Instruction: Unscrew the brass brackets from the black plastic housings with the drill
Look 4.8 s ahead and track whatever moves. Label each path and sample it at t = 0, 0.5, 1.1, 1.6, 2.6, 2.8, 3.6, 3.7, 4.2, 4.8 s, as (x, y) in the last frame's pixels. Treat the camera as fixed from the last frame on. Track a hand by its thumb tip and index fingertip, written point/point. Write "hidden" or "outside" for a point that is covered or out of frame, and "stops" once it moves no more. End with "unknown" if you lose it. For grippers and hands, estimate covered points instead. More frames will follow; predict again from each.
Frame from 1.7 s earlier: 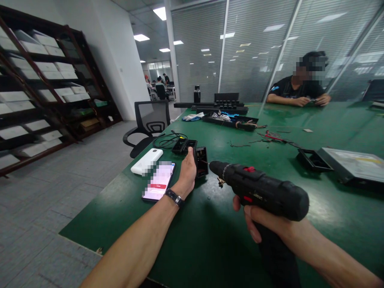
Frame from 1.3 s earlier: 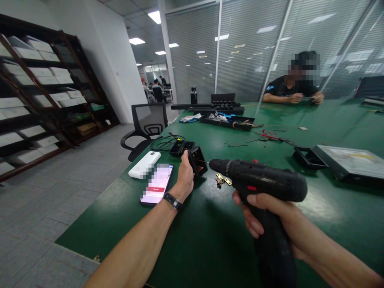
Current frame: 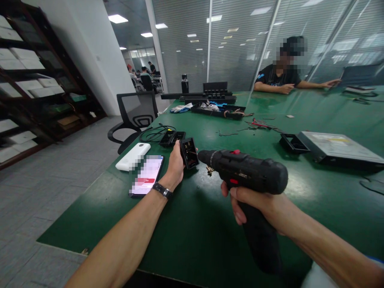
black cordless drill: (249, 181) (248, 180) (248, 177) (244, 178) (244, 171) (244, 172) (247, 174) (225, 170) (244, 172) (243, 175)
black plastic housing: (190, 154) (190, 152) (190, 151) (189, 152) (194, 146) (195, 146) (199, 147) (184, 144) (197, 145) (196, 145)
left hand: (178, 140)/(192, 144) (182, 137)/(192, 141) (181, 138)/(192, 138) (179, 136)/(191, 137) (185, 131)/(198, 135) (186, 131)/(197, 135) (184, 130)/(193, 131) (186, 129)/(197, 133) (182, 130)/(191, 129) (185, 130)/(195, 130)
right hand: (226, 192)/(223, 196) (227, 193)/(224, 195) (227, 187)/(226, 192) (227, 184)/(224, 190) (227, 180)/(225, 182) (228, 180)/(224, 179) (225, 179)/(223, 183) (226, 180)/(223, 183) (226, 178)/(225, 181) (224, 184)/(228, 188)

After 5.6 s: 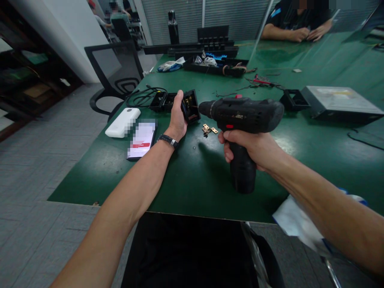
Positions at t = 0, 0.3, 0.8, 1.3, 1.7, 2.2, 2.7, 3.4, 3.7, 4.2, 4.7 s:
left hand: (177, 88)/(187, 89) (175, 87)/(191, 90) (180, 88)/(193, 94) (180, 87)/(191, 93) (180, 88)/(192, 92) stops

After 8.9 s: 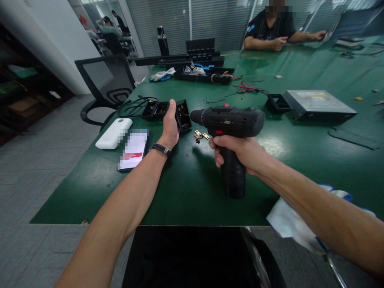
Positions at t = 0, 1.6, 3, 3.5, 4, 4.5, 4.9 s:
right hand: (212, 146)/(215, 148) (211, 144)/(212, 148) (212, 142)/(211, 141) (208, 140)/(210, 141) (213, 151)/(212, 145) (212, 152)/(210, 143) (211, 151)/(210, 147)

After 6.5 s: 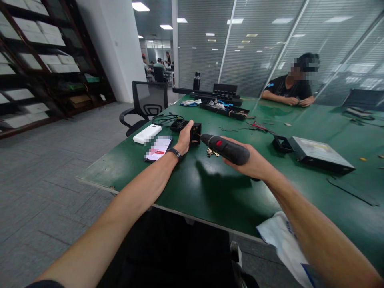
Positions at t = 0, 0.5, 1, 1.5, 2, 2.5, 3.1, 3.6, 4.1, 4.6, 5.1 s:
left hand: (193, 119)/(196, 127) (194, 120)/(200, 128) stops

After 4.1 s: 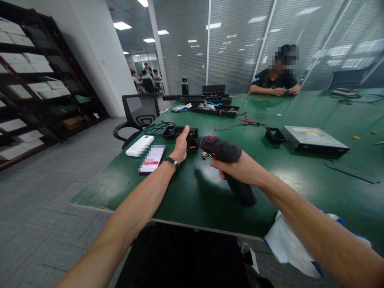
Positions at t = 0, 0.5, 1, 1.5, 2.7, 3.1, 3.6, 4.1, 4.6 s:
right hand: (210, 165)/(216, 166) (211, 163)/(216, 165) (215, 160)/(216, 161) (212, 170)/(206, 149) (213, 162)/(217, 162) (213, 160)/(216, 160) (211, 165)/(217, 166) (211, 164)/(216, 165) (213, 162)/(215, 158)

